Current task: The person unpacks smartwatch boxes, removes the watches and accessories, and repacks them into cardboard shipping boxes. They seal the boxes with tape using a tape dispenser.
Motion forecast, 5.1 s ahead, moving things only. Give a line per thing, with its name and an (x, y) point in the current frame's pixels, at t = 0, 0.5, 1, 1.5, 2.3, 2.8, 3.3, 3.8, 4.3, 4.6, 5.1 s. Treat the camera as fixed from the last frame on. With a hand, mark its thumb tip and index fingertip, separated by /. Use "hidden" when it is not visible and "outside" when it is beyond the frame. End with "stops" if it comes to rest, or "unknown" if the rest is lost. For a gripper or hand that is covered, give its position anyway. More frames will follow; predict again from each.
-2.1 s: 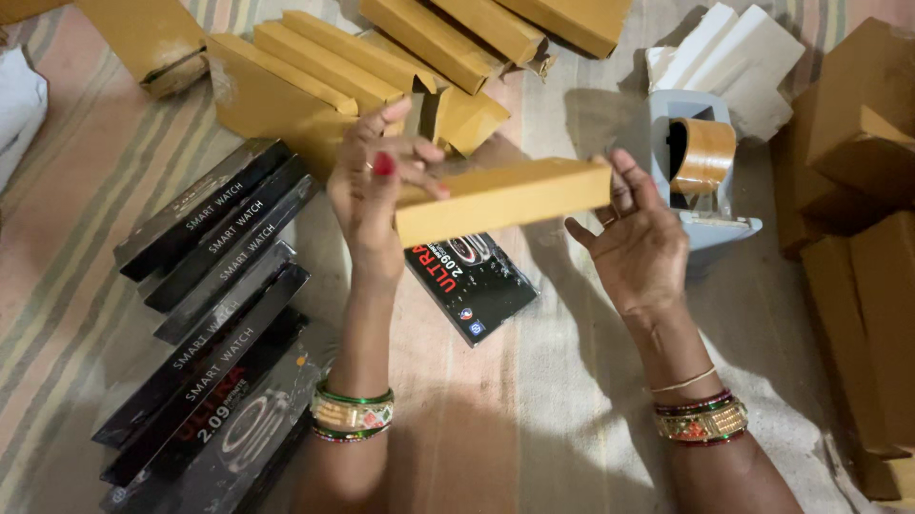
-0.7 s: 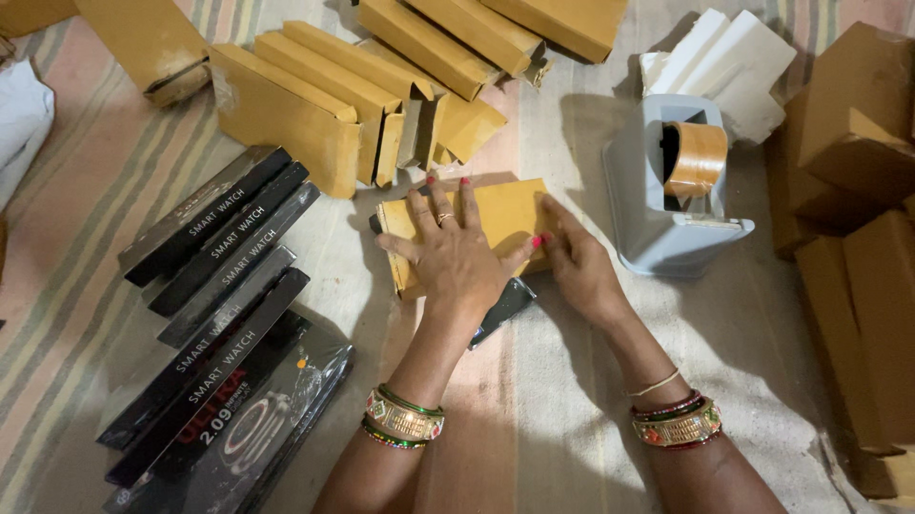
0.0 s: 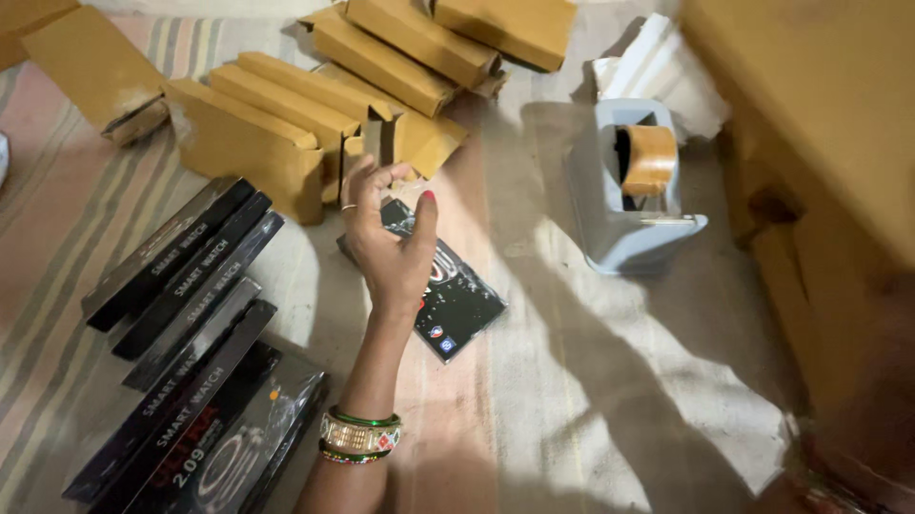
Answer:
closed tan cardboard box: (822, 128) outside hidden hidden hidden hidden hidden hidden hidden hidden hidden
black smartwatch box lid: (436, 286) (436, 286) (416, 279) (435, 232) (436, 222) (439, 235) (439, 233) (450, 212) (454, 216) (448, 224) (483, 260)
left hand: (427, 197)/(403, 170) (421, 210)/(398, 184) (376, 212)/(351, 206) (419, 206)/(414, 190) (430, 217)/(431, 198) (432, 221)/(434, 202) (446, 241)/(434, 204) (457, 267)/(440, 191) (468, 270)/(434, 182) (450, 246)/(423, 182) (467, 248)/(456, 183)
right hand: (807, 159)/(867, 84) (716, 168)/(763, 112) (420, 324)/(450, 234) (470, 259)/(459, 222) (466, 259)/(460, 217) (469, 258)/(458, 227) (466, 268)/(457, 231) (469, 286)/(475, 222) (479, 293)/(474, 225) (495, 306)/(480, 223) (492, 297)/(497, 175)

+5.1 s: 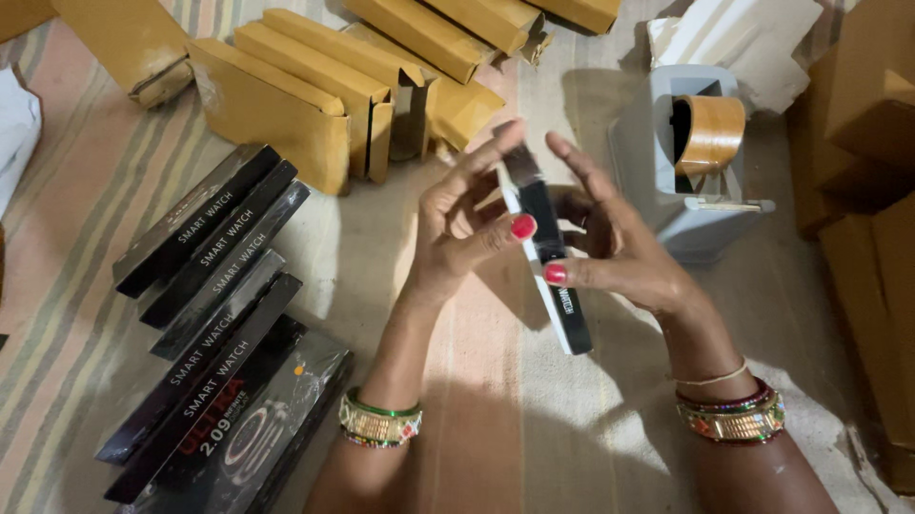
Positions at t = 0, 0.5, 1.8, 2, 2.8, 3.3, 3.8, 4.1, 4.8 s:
black smartwatch box lid: (548, 246) (580, 258) (584, 187) (556, 155) (556, 151) (545, 139) (549, 158) (574, 169) (373, 135)
white box tray: hidden hidden (499, 221) (529, 200) (564, 223) (557, 218) (455, 212) (440, 190) (461, 262)
white paper leaflet: hidden hidden (545, 280) (531, 268) (482, 226) stops
left hand: (516, 226)/(507, 151) (562, 253)/(546, 119) (412, 197)/(432, 130) (537, 237)/(446, 106) (576, 278)/(608, 186) (612, 271)/(631, 167) (529, 221)/(472, 159) (422, 202)/(388, 89) (391, 158)/(368, 137)
right hand: (542, 282)/(551, 143) (583, 336)/(554, 199) (584, 238)/(614, 120) (568, 197)/(579, 141) (567, 213)/(553, 211) (601, 192)/(609, 174) (624, 173)/(621, 161) (632, 160)/(642, 137) (587, 192)/(594, 153)

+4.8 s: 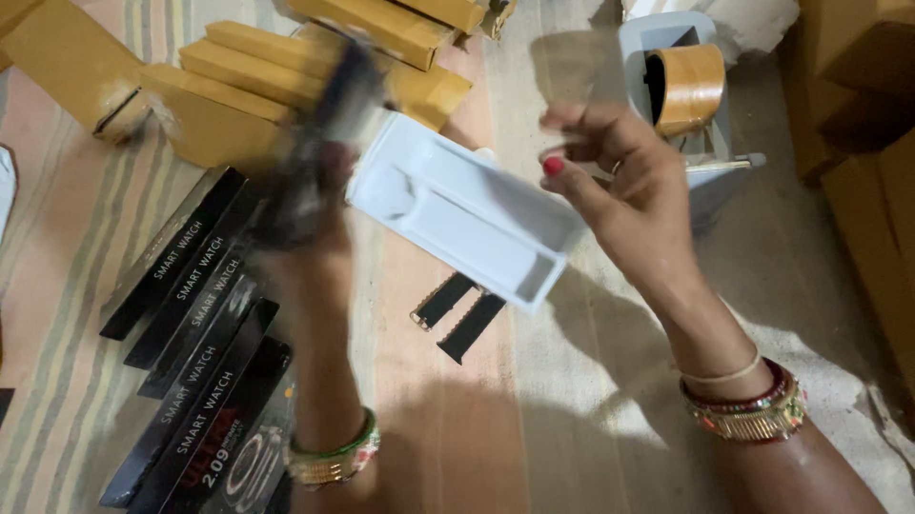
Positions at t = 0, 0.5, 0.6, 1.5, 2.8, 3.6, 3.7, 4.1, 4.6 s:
black smartwatch box lid: (317, 143) (224, 116) (313, 115) (351, 157) (350, 147) (455, 151) (482, 161) (491, 161) (482, 158)
smartwatch face: (500, 271) (492, 274) (507, 273) (592, 192) (443, 249) (469, 234) hidden hidden hidden
left hand: (339, 165)/(316, 145) (243, 161)/(224, 169) (305, 167)/(287, 152) (353, 162)/(317, 127) (353, 156)/(332, 123) (451, 172)/(447, 133) (472, 188)/(461, 141) (481, 189)/(469, 144) (474, 187)/(460, 132)
right hand: (549, 172)/(550, 129) (500, 306)/(474, 262) (500, 305)/(479, 257) (664, 108)/(558, 146) (502, 271)/(453, 205) (475, 256)/(473, 220) (479, 261)/(473, 240) (496, 263)/(489, 239) (481, 277)/(470, 235)

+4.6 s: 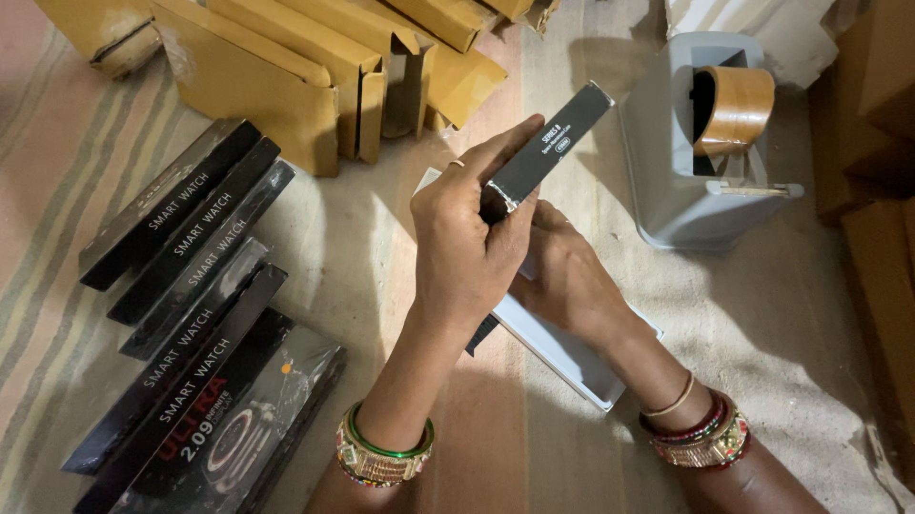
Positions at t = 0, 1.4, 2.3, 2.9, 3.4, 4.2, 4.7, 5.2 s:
black smartwatch box lid: (548, 147) (498, 133) (527, 140) (382, 94) (405, 103) (407, 103) (406, 106) (414, 108)
smartwatch face: hidden (502, 244) (449, 243) (412, 242) stops
black ribbed watch strap: (482, 336) (482, 336) (482, 336) (474, 333) (511, 199) (488, 243) stops
black watch strap with buckle: (444, 307) (444, 307) (444, 307) (444, 307) (444, 307) (444, 307) (458, 327) (512, 225)
left hand: (532, 177)/(529, 115) (484, 156)/(481, 96) (505, 177)/(508, 123) (374, 116)/(349, 77) (408, 118)/(389, 81) (404, 114)/(385, 72) (405, 121)/(385, 85) (415, 127)/(394, 88)
right hand: (506, 273)/(500, 228) (505, 261)/(501, 214) (495, 286)/(484, 268) (489, 329)/(479, 316) (540, 206)/(532, 201) (489, 277)/(479, 257) (468, 342)/(465, 316) (527, 236)/(520, 221)

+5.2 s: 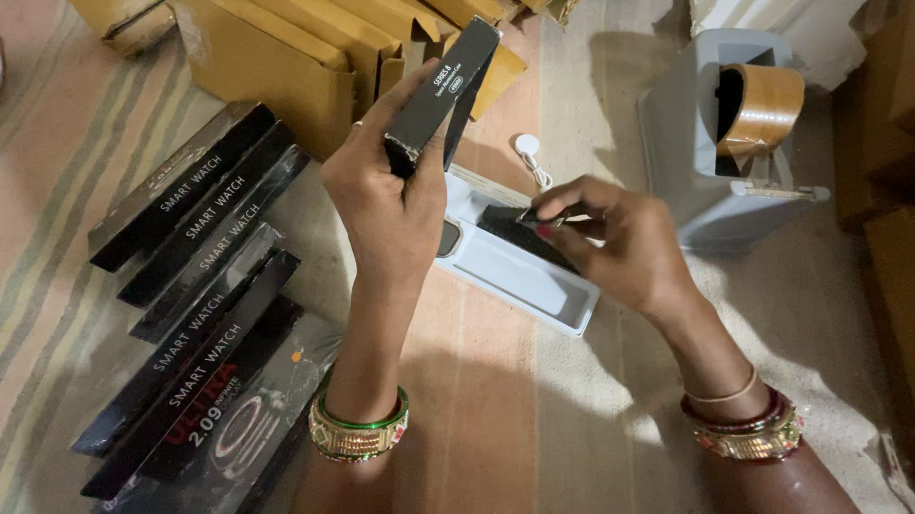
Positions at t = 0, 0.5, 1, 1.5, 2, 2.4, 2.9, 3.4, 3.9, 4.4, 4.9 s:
black smartwatch box lid: (445, 93) (416, 95) (391, 96) (403, 95) (403, 96) (412, 101) (414, 94) (445, 98) (496, 246) (502, 247) (501, 241)
black watch strap with buckle: (550, 218) (526, 254) (526, 254) (526, 254) (526, 254) (526, 254) (526, 254) (526, 254) hidden hidden hidden
white charging cable: (535, 160) (535, 160) (553, 166) (493, 270) (488, 296) (488, 296) (488, 296) hidden hidden hidden hidden
white paper leaflet: hidden (492, 194) (492, 194) (492, 194) (492, 194) (491, 185) (510, 230) (498, 249) hidden hidden hidden
left hand: (443, 112)/(426, 71) (408, 109)/(396, 61) (387, 97)/(376, 66) (399, 104)/(385, 65) (395, 101)/(386, 68) (405, 108)/(394, 73) (408, 105)/(396, 68) (439, 121)/(425, 73) (574, 346)/(571, 200) (459, 200)/(408, 219) (489, 310)/(446, 169)
right hand: (548, 231)/(542, 215) (601, 221)/(572, 210) (572, 212)/(565, 193) (547, 287)/(525, 273) (555, 225)/(553, 188) (540, 218)/(552, 206) (548, 254)/(548, 234) (550, 249)/(545, 232) (616, 208)/(607, 211) (576, 242)/(563, 245) (563, 342)/(550, 209)

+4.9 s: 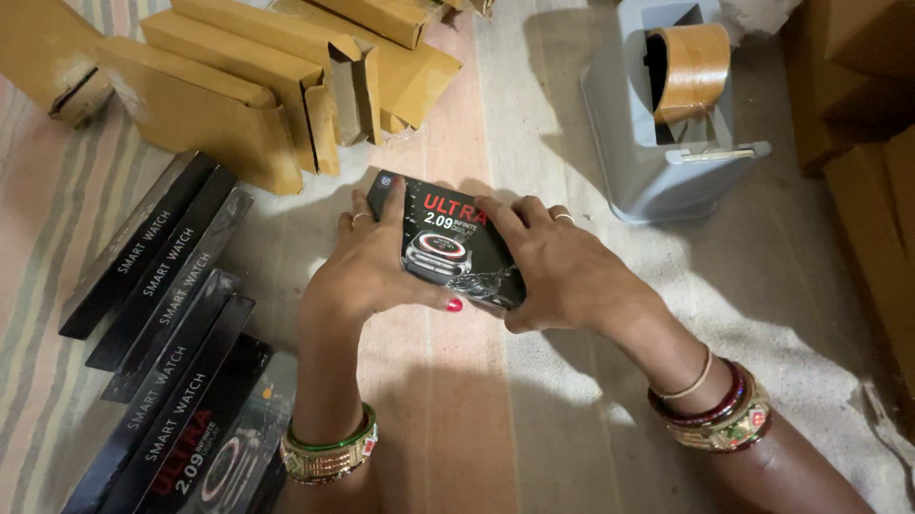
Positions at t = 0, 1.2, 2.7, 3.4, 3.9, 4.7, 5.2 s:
black smartwatch box lid: (446, 240) (475, 214) (605, 68) (701, 71) (794, 253) (764, 254) (782, 275)
open-ended tan cardboard box: (240, 60) (240, 60) (434, 154) (473, 297) (453, 341) (464, 318) (481, 329)
left hand: (448, 310)/(385, 177) (381, 175)/(349, 146) (351, 158)/(335, 175) (450, 365)/(445, 387) (585, 330)/(583, 301) (588, 334)/(569, 265) (594, 350)/(574, 307)
right hand: (520, 332)/(487, 199) (525, 220)/(524, 205) (736, 66)/(710, 55) (858, 67)/(838, 57) outside (894, 238)/(891, 216) (897, 257)/(908, 227)

